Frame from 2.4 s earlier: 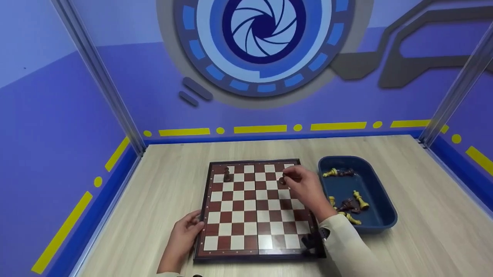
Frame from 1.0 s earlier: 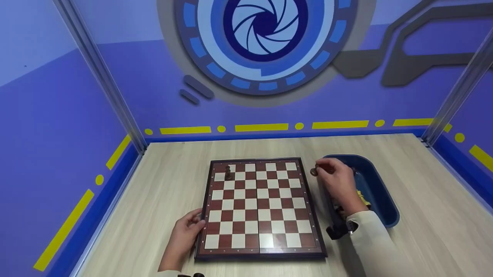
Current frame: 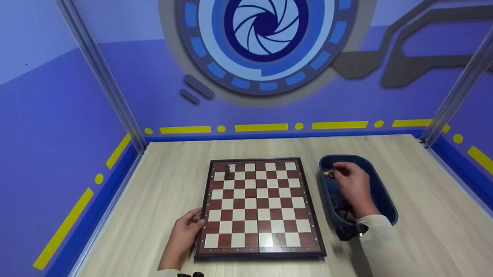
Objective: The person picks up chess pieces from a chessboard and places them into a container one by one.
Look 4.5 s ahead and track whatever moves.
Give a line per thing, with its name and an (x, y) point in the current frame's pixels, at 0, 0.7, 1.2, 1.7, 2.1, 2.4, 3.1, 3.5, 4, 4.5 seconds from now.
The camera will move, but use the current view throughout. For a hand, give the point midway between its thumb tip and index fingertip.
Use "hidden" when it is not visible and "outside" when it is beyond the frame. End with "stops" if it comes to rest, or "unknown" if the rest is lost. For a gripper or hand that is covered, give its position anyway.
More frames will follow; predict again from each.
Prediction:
right hand: (336, 170) (337, 172) (332, 170) (320, 167) (311, 167) (303, 167) (285, 168) (277, 170) (265, 170) (253, 172)

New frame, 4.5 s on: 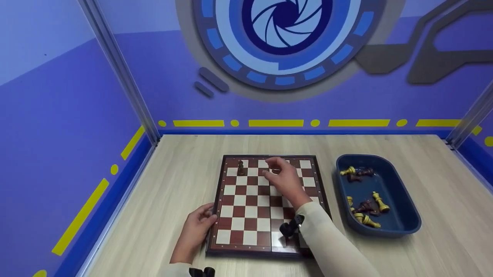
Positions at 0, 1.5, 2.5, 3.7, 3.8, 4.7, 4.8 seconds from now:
tall dark brown chess piece: (240, 167) (240, 167) (241, 170) (256, 171) (259, 171) (275, 171) (277, 171)
right hand: (267, 169) (244, 168) (244, 168) (259, 170) (260, 169) (277, 169) (279, 170)

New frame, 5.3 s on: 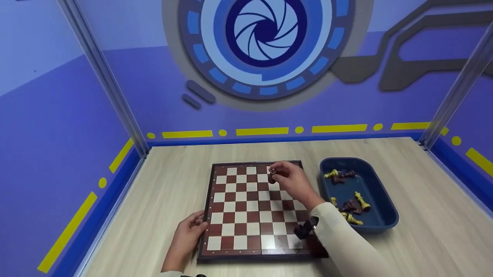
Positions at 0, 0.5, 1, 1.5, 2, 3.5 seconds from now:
tall dark brown chess piece: (272, 177) (281, 177) (293, 177) (305, 176) (316, 176) (340, 177)
right hand: (274, 175) (283, 175) (296, 174) (307, 173) (318, 173) (346, 177)

